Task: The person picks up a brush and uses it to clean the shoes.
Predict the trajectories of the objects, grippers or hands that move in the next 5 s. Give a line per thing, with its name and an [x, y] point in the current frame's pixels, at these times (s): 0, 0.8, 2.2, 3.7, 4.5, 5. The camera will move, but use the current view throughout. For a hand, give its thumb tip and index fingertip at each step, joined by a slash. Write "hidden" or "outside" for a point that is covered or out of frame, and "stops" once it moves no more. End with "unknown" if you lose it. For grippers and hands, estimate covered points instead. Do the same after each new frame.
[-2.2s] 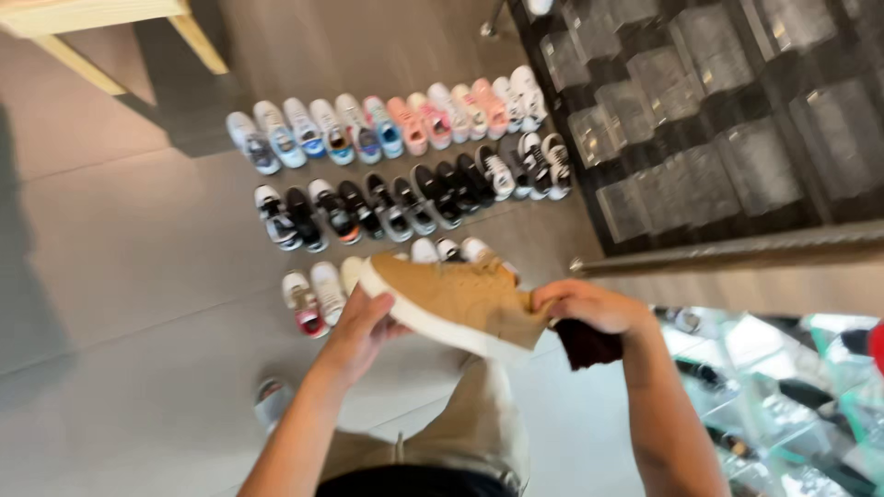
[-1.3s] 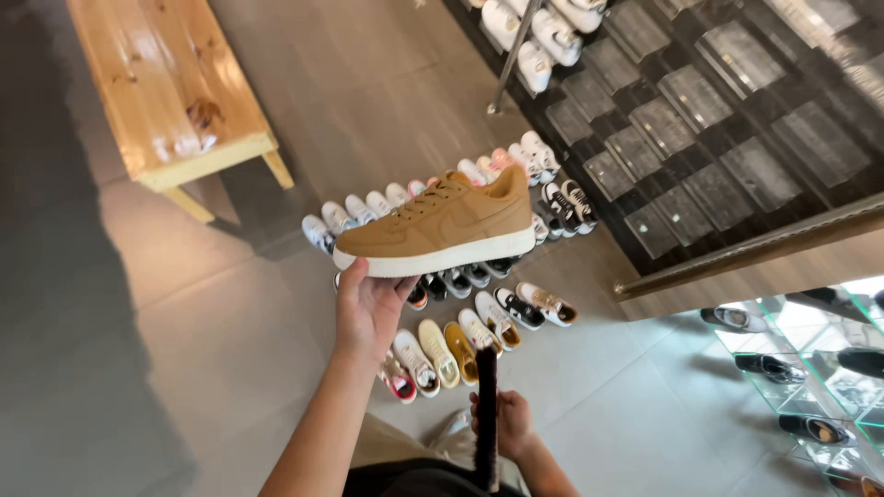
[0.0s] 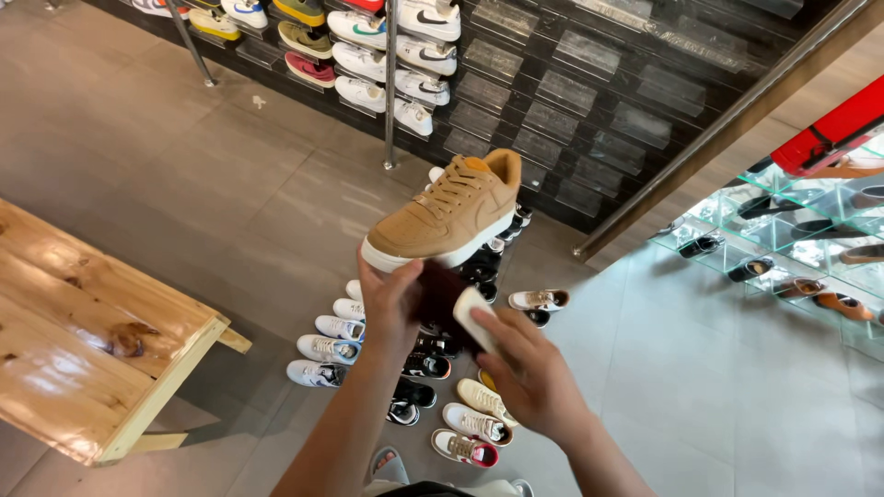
tan sneaker with white sole: [447, 215] [503, 282] [491, 270] [475, 270] [485, 294] [501, 303]
dark-bristled brush with cream handle: [456, 306] [622, 297] [601, 298] [536, 331] [600, 280] [565, 304]
left hand: [421, 272]/[389, 235] [476, 353]/[438, 307] [464, 342]/[418, 286] [446, 325]/[408, 275] [456, 346]/[424, 284] [480, 366]/[449, 291]
right hand: [474, 370]/[471, 325] [630, 314]/[652, 262] [605, 307]/[634, 266] [568, 385]/[549, 357] [621, 344]/[628, 298] [609, 372]/[591, 334]

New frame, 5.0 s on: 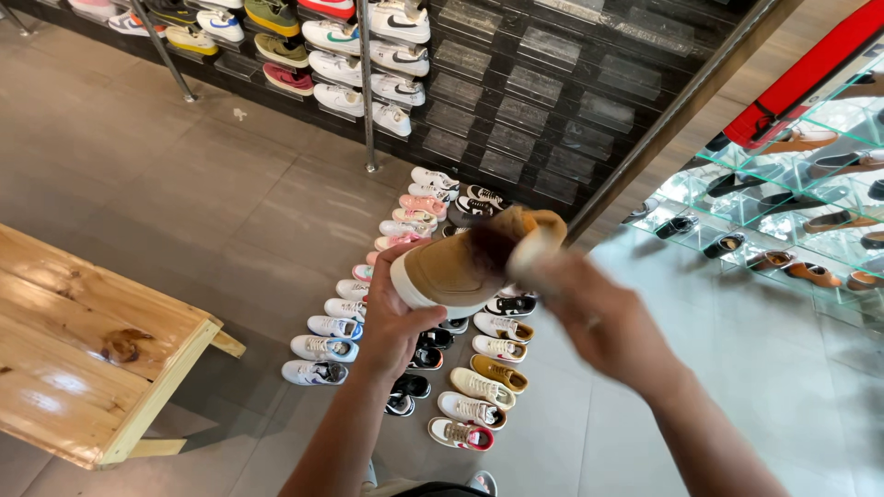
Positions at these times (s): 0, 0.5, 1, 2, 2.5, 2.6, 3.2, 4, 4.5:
tan sneaker with white sole: [463, 265] [474, 271] [482, 255] [486, 286] [489, 318] [483, 312] [481, 313] [459, 305] [450, 293]
dark-bristled brush with cream handle: [514, 257] [518, 265] [501, 331] [528, 391] [622, 265] [595, 314] [526, 425] [600, 307] [582, 317]
left hand: [446, 321]/[417, 258] [464, 343]/[428, 268] [467, 341]/[444, 279] [471, 389]/[471, 384] [484, 410]/[452, 358] [477, 401]/[443, 349] [482, 400]/[435, 339] [442, 376]/[398, 318] [422, 352]/[392, 312]
right hand: [555, 313]/[537, 279] [552, 330]/[545, 286] [561, 394]/[529, 370] [583, 428]/[531, 397] [624, 285]/[630, 245] [613, 331]/[623, 288] [566, 464]/[547, 417] [611, 313]/[637, 274] [592, 317]/[609, 279]

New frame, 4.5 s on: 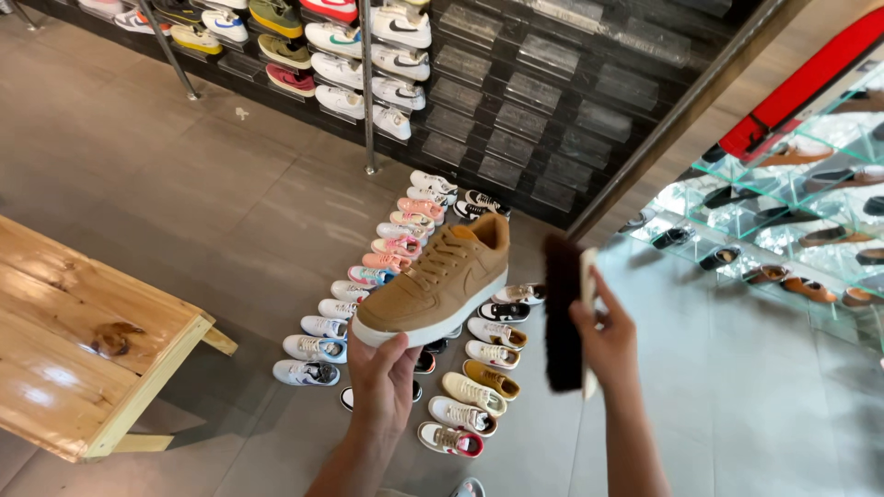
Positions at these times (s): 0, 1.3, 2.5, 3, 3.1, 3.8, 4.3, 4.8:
tan sneaker with white sole: [437, 286] [464, 286] [420, 273] [424, 274] [424, 275] [413, 314] [412, 321] [401, 317]
dark-bristled brush with cream handle: [569, 315] [541, 357] [498, 433] [483, 401] [498, 381] [504, 303] [517, 294] [508, 291]
left hand: [406, 343]/[379, 304] [443, 351]/[417, 301] [363, 278]/[399, 262] [374, 275]/[418, 265] [376, 274]/[420, 264] [401, 304]/[430, 311] [384, 298]/[420, 314] [391, 279]/[435, 299]
right hand: [579, 314]/[597, 277] [551, 323]/[546, 323] [554, 453]/[512, 427] [538, 416]/[507, 382] [543, 402]/[521, 362] [519, 323]/[525, 276] [527, 315]/[533, 261] [525, 312]/[524, 264]

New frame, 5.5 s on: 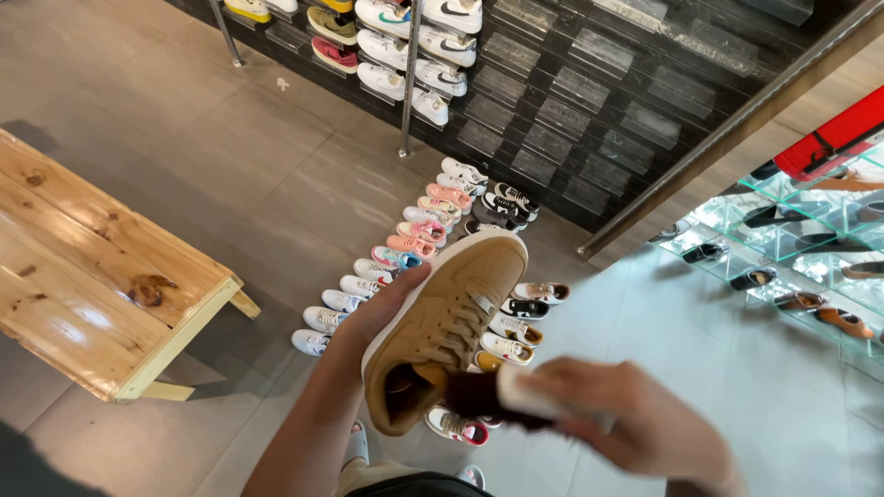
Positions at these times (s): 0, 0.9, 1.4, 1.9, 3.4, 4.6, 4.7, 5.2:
tan sneaker with white sole: [442, 326] [445, 329] [447, 325] [450, 328] [428, 245] [384, 217] [386, 220] [385, 225]
dark-bristled brush with cream handle: [500, 395] [502, 400] [515, 385] [527, 380] [523, 272] [467, 384] [459, 390] [455, 330]
left hand: [433, 275]/[466, 302] [447, 281]/[464, 296] [444, 283]/[465, 291] [443, 281]/[469, 280] [413, 224]/[434, 233] [341, 208]/[406, 208] [346, 209]/[405, 208] [386, 182]/[401, 193]
right hand: [557, 418]/[524, 375] [561, 428]/[522, 393] [573, 410]/[528, 384] [579, 402]/[550, 383] [537, 294]/[548, 261] [481, 388]/[485, 343] [474, 392]/[478, 347] [469, 347]/[480, 305]

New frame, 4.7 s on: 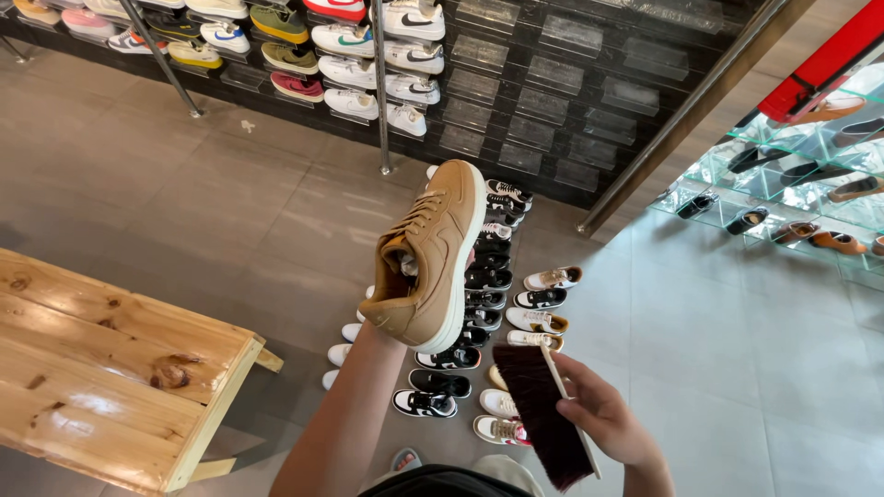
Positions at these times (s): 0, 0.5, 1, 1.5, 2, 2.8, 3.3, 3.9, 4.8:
tan sneaker with white sole: [431, 255] [434, 262] [433, 264] [443, 259] [442, 259] [445, 257] [450, 252] [469, 258] [532, 251]
dark-bristled brush with cream handle: [546, 411] [532, 354] [536, 388] [488, 414] [485, 412] [490, 428] [505, 462] [540, 484] [603, 439]
left hand: [390, 254]/[445, 239] [424, 218]/[445, 226] [375, 290]/[419, 211] [425, 226]/[434, 222] [424, 232]/[454, 237] [419, 231]/[458, 238] [410, 230]/[446, 234] [429, 233]/[466, 236] [494, 226]/[531, 233]
right hand: [563, 411]/[551, 363] [552, 369]/[550, 323] [567, 397]/[538, 368] [525, 412]/[487, 342] [521, 411]/[485, 341] [518, 425]/[486, 344] [533, 456]/[491, 351] [566, 478]/[499, 433] [628, 436]/[584, 352]

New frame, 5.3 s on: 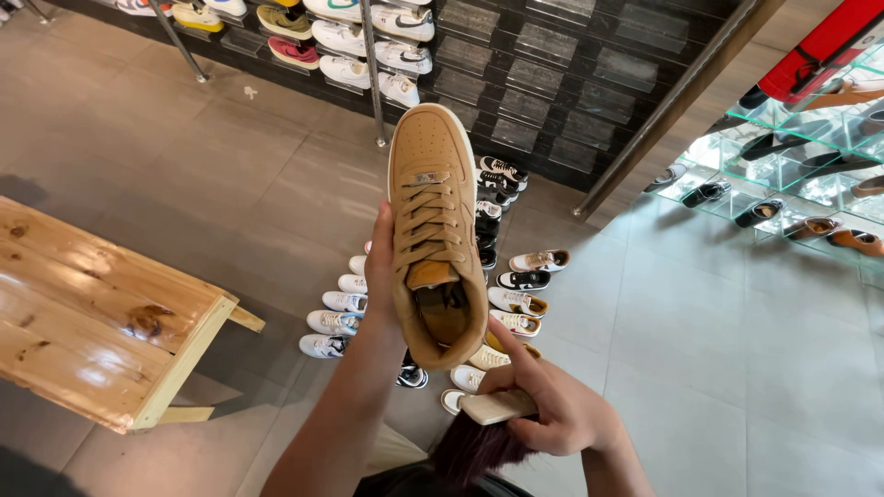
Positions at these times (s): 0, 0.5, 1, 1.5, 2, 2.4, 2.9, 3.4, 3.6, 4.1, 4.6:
tan sneaker with white sole: [437, 232] [444, 256] [449, 262] [451, 292] [450, 294] [437, 291] [420, 261] [387, 192] [374, 164] [357, 145] [362, 154]
dark-bristled brush with cream handle: [486, 431] [547, 391] [512, 284] [498, 285] [536, 254] [542, 241] [505, 184] [451, 243] [422, 238] [429, 233] [448, 246]
left hand: [387, 210]/[434, 208] [442, 184]/[416, 200] [396, 277]/[388, 263] [445, 248]/[482, 263] [436, 245]/[485, 264] [408, 241]/[458, 257] [400, 226]/[433, 203] [384, 221]/[345, 160] [392, 226]/[334, 155] [383, 212]/[310, 153] [384, 222]/[305, 167]
right hand: [524, 428]/[487, 326] [577, 393]/[550, 329] [536, 336]/[546, 295] [547, 330]/[538, 279] [549, 270]/[546, 208] [548, 252]/[525, 184] [519, 210]/[505, 144] [454, 253]/[442, 193] [438, 247]/[449, 193] [442, 248]/[464, 200] [461, 252]/[486, 211]

